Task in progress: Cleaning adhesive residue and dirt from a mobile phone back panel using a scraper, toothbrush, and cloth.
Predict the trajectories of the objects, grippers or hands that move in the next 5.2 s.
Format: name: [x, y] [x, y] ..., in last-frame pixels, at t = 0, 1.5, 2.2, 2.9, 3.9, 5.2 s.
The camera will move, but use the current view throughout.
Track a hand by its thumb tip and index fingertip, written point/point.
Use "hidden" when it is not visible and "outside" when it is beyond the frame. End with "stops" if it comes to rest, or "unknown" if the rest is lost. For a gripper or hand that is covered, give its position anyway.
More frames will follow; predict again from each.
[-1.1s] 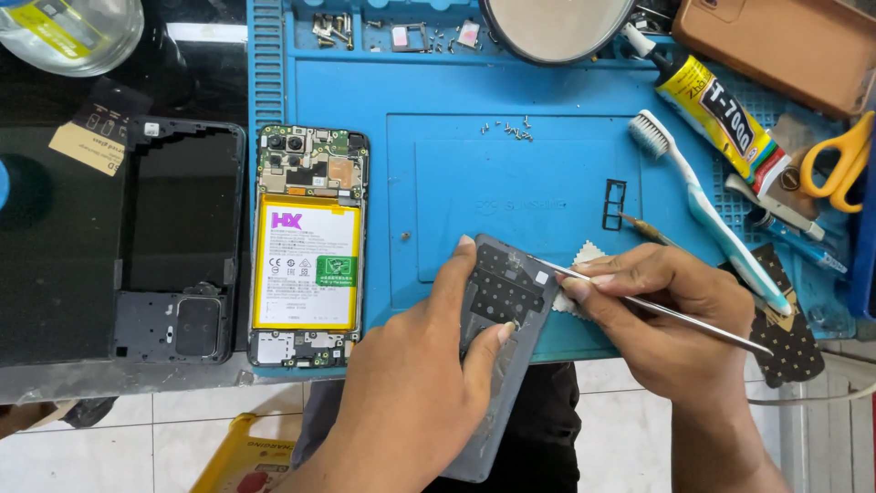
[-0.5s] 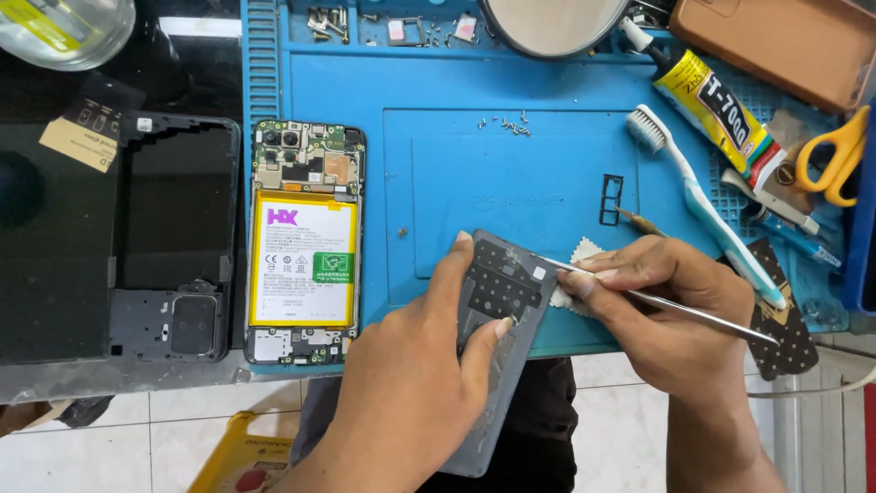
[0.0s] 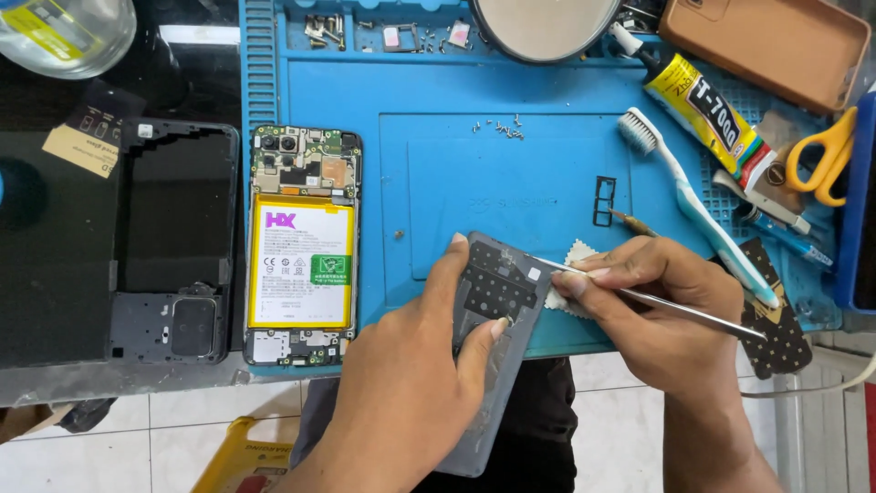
thin metal scraper: [647, 299] [646, 294] [644, 295] [647, 297] [651, 296] [617, 285]
right hand: [565, 287]/[608, 292] [564, 285]/[602, 287] [561, 286]/[601, 289] [566, 287]/[603, 287] [572, 280]/[610, 291] [539, 274]/[578, 284]

